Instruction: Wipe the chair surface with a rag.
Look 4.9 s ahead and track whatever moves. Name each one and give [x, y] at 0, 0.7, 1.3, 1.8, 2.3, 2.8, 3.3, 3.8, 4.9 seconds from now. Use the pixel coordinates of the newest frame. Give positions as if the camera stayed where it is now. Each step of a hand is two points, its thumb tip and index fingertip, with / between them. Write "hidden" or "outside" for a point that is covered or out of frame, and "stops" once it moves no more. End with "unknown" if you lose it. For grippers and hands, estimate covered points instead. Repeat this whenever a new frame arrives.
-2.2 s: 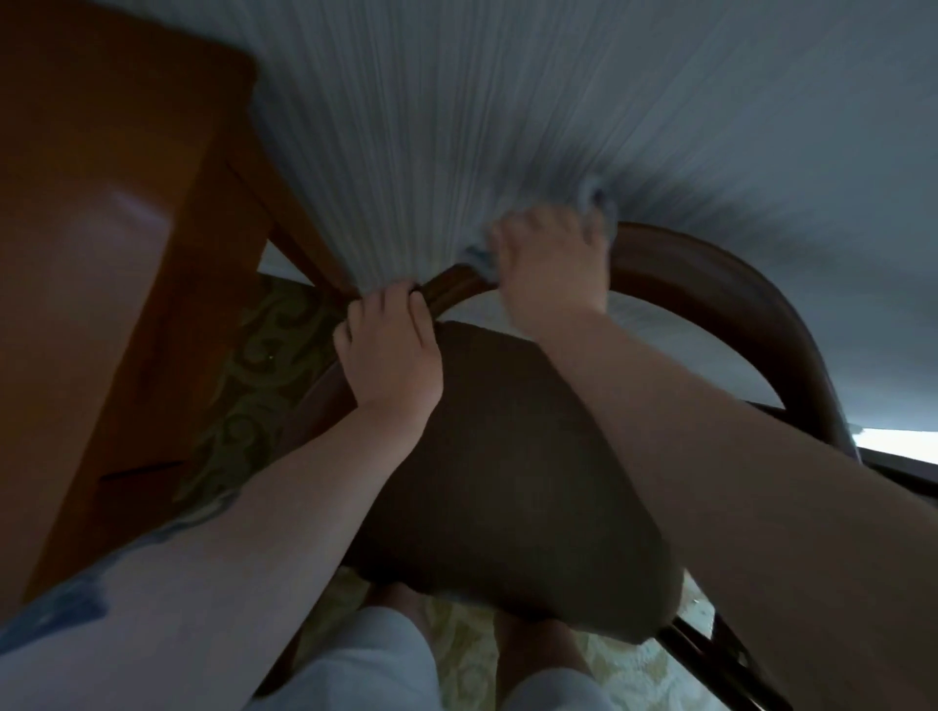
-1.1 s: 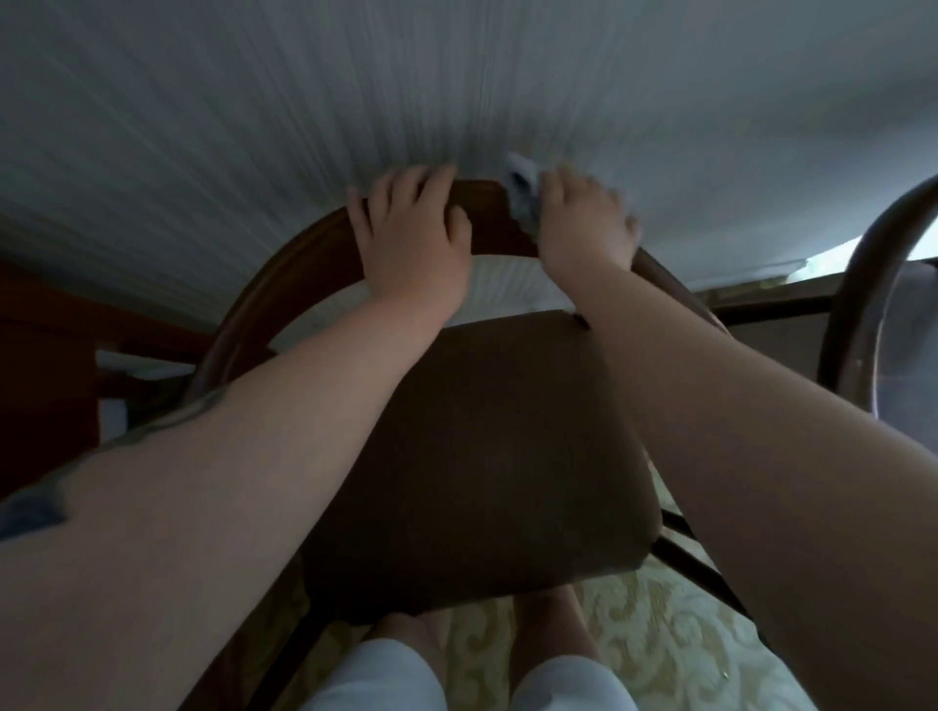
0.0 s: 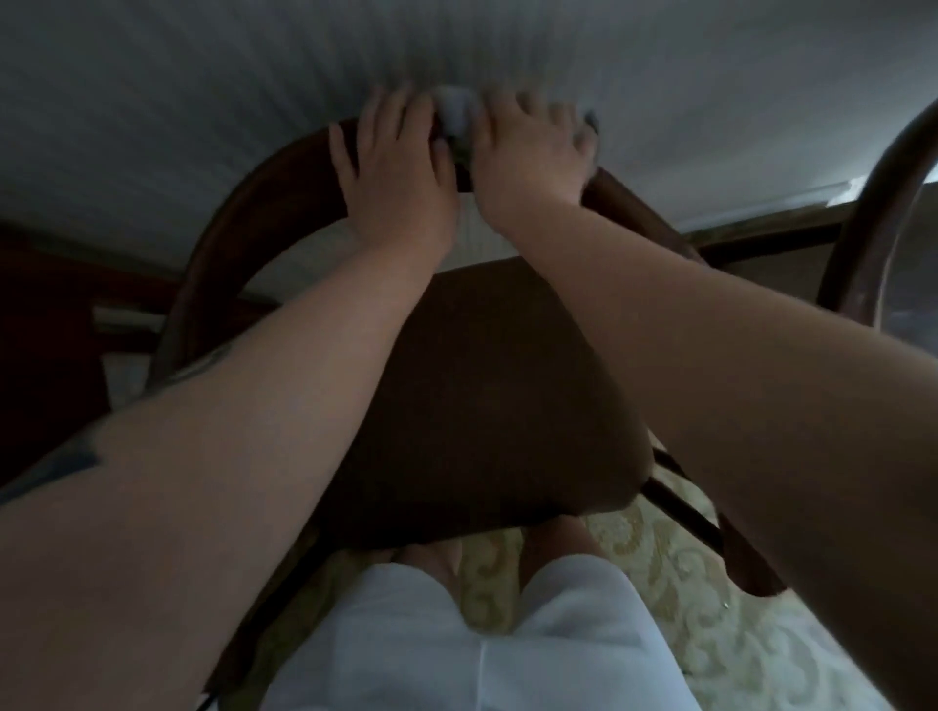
gray-blue cleaning rag: [491, 125] [332, 139] [251, 200] [478, 133] [562, 148] [352, 132] [157, 377] [163, 500] outside
left hand: [426, 137]/[419, 88] [179, 262]/[212, 275] [194, 269]/[197, 253] [338, 154]/[321, 97] [335, 184]/[297, 111] [178, 333]/[162, 297] [164, 524]/[159, 513] [212, 518]/[156, 507] outside
right hand: [482, 117]/[487, 101] [277, 169]/[296, 151] [255, 231]/[204, 187] [455, 157]/[458, 87] [509, 145]/[538, 106] [283, 163]/[304, 120] [169, 444]/[112, 398] [170, 545]/[124, 519] outside

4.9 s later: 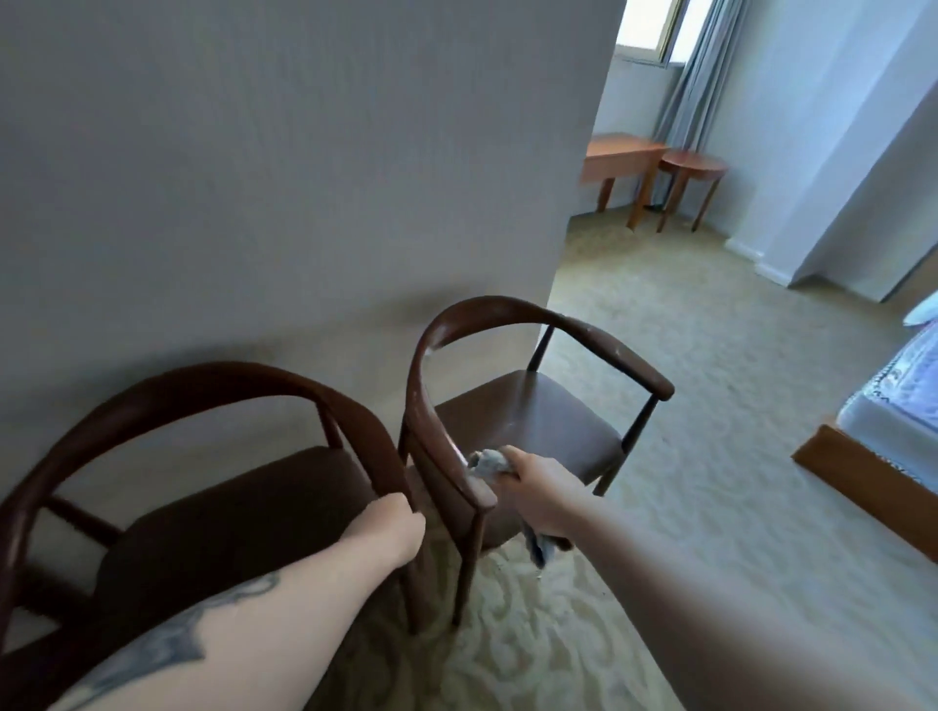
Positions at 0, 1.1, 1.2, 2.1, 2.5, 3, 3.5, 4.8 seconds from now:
gray-blue cleaning rag: [510, 491] [499, 436] [494, 434] [447, 454] [448, 445] [446, 457] [429, 420] [413, 410]
left hand: [409, 509]/[406, 518] [446, 482]/[446, 492] [447, 494]/[446, 503] [472, 502]/[440, 517] [452, 492]/[440, 502] [456, 506]/[454, 510] [439, 469]/[443, 482] [424, 446]/[405, 460]
right hand: [495, 472]/[492, 469] [499, 431]/[483, 430] [497, 426]/[477, 435] [467, 468]/[431, 466] [472, 468]/[435, 457] [465, 470]/[434, 480] [443, 443]/[411, 435] [431, 415]/[407, 408]

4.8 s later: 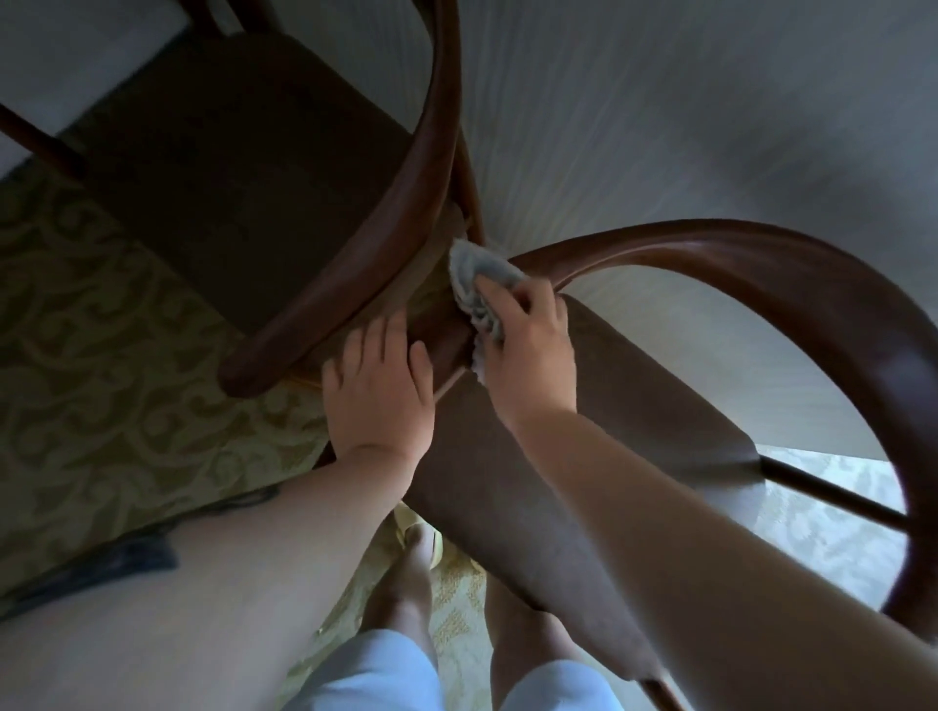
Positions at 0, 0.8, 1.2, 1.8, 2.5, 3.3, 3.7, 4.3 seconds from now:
gray-blue cleaning rag: [485, 293] [464, 299] [429, 318] [407, 413] [422, 371] [458, 336] [455, 341] [538, 285]
left hand: [414, 347]/[396, 323] [410, 346]/[401, 342] [413, 353]/[402, 359] [335, 422]/[344, 448] [301, 438]/[328, 445] [381, 388]/[378, 369] [382, 377]/[384, 372] [386, 380]/[380, 365]
right hand: [490, 333]/[485, 278] [456, 337]/[428, 275] [427, 335]/[401, 280] [407, 462]/[382, 386] [393, 410]/[385, 353] [409, 358]/[395, 302] [405, 371]/[399, 313] [488, 296]/[494, 244]

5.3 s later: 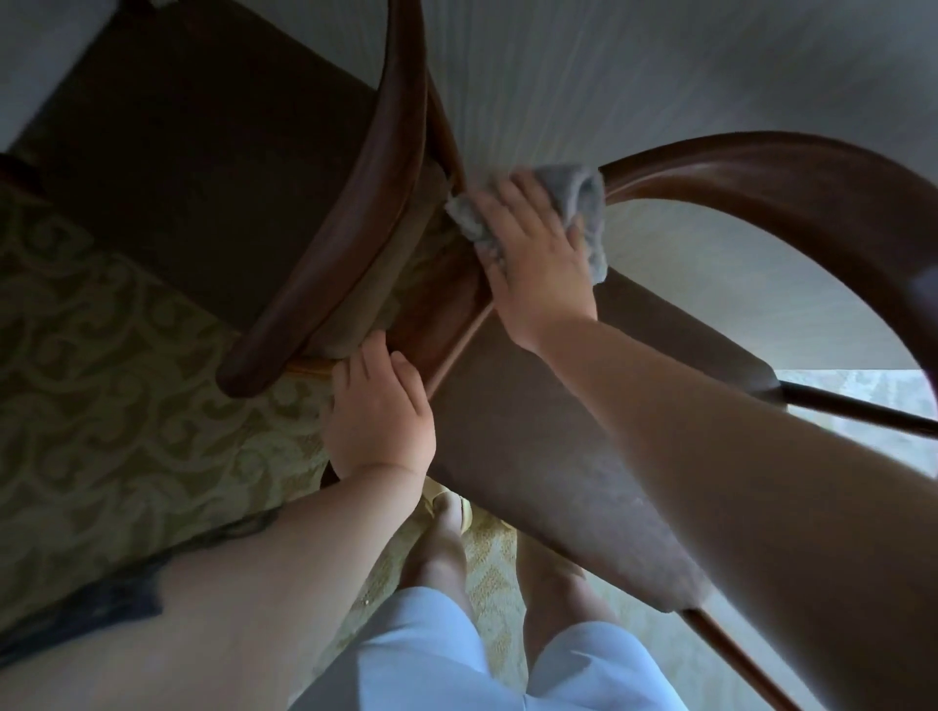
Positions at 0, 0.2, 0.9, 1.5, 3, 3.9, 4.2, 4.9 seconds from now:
gray-blue cleaning rag: [535, 217] [484, 266] [530, 230] [663, 161] [824, 169] [823, 159] [888, 189] outside
left hand: [393, 355]/[380, 334] [415, 356]/[396, 302] [457, 276]/[429, 238] [485, 239]/[476, 220] [578, 176]/[556, 132] [595, 163]/[577, 182] [738, 139]/[734, 119] [825, 137]/[816, 127]
right hand: [482, 239]/[471, 183] [414, 306]/[393, 253] [465, 279]/[444, 210] [604, 156]/[604, 157] [763, 123]/[769, 121] [753, 119]/[755, 122] [869, 121]/[849, 137] outside/[937, 197]

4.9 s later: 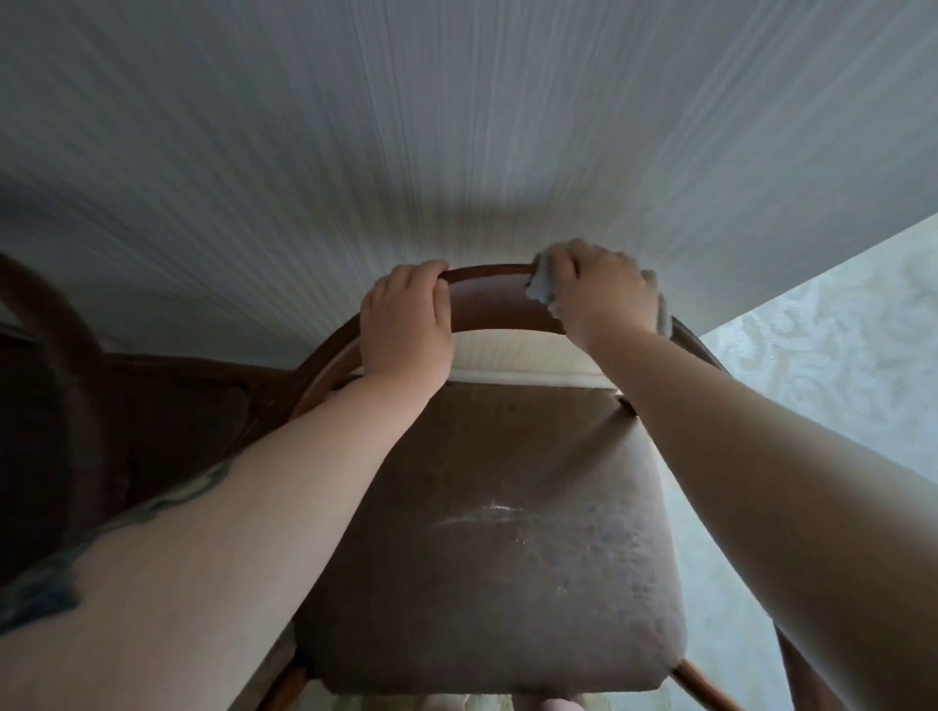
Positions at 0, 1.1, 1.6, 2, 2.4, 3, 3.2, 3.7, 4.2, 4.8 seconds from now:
gray-blue cleaning rag: [594, 293] [664, 317] [758, 424] [799, 493] [811, 521] [838, 574] [832, 550] [840, 566] [864, 666] [863, 709]
left hand: [436, 277]/[441, 262] [579, 287]/[577, 242] [666, 327]/[675, 279] [722, 373]/[721, 325] [765, 387]/[778, 355] [789, 446]/[805, 412] [799, 465]/[821, 428] [791, 485]/[829, 444] [801, 535]/[840, 488] [814, 549]/[848, 496]
right hand: [563, 247]/[562, 260] [604, 300]/[614, 254] [714, 388]/[756, 352] [754, 462]/[802, 432] [763, 481]/[819, 459] [808, 530]/[863, 511] [760, 510]/[826, 482] [767, 529]/[822, 497] [806, 630]/[867, 611] [794, 654]/[855, 640]

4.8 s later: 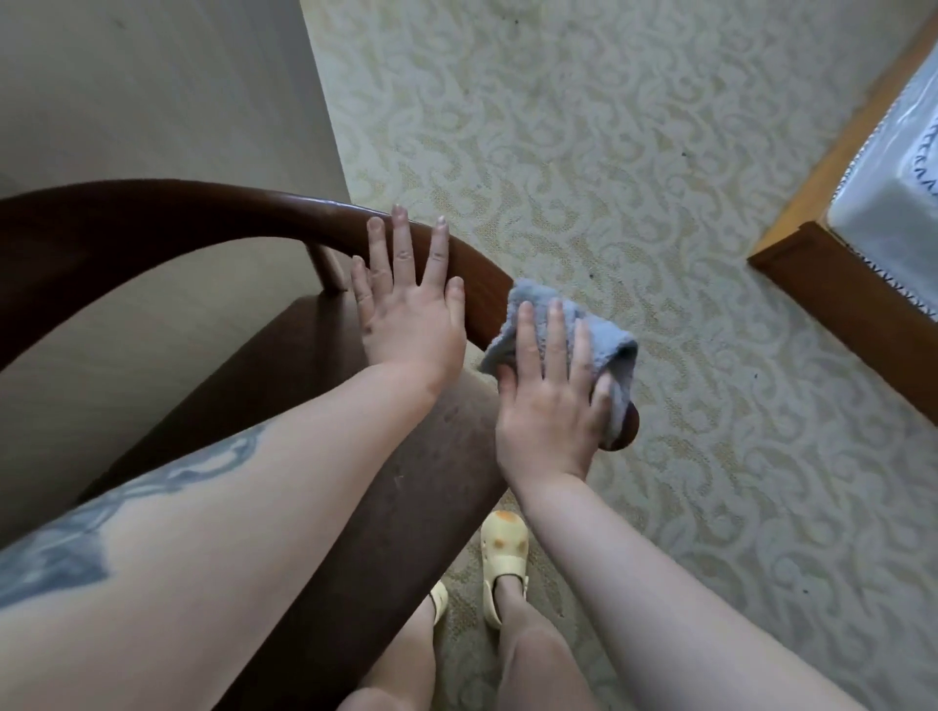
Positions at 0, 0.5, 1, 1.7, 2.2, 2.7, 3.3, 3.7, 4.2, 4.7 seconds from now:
gray-blue cleaning rag: [564, 352] [513, 304] [565, 359] [529, 319] [547, 331] [544, 359] [502, 291] [493, 304] [387, 254] [325, 211]
left hand: [452, 274]/[434, 211] [439, 273]/[429, 205] [449, 278]/[420, 215] [548, 354]/[484, 321] [614, 421]/[522, 433] [578, 423]/[542, 473] [558, 395]/[517, 437] [542, 368]/[500, 408] [510, 341]/[479, 387] [486, 320]/[457, 364]
right hand: [505, 362]/[532, 310] [478, 366]/[450, 301] [556, 421]/[522, 350] [551, 368]/[494, 335] [587, 372]/[524, 377] [608, 374]/[549, 425] [557, 332]/[493, 353] [558, 336]/[491, 376] [446, 294]/[397, 331] [391, 240]/[339, 270]

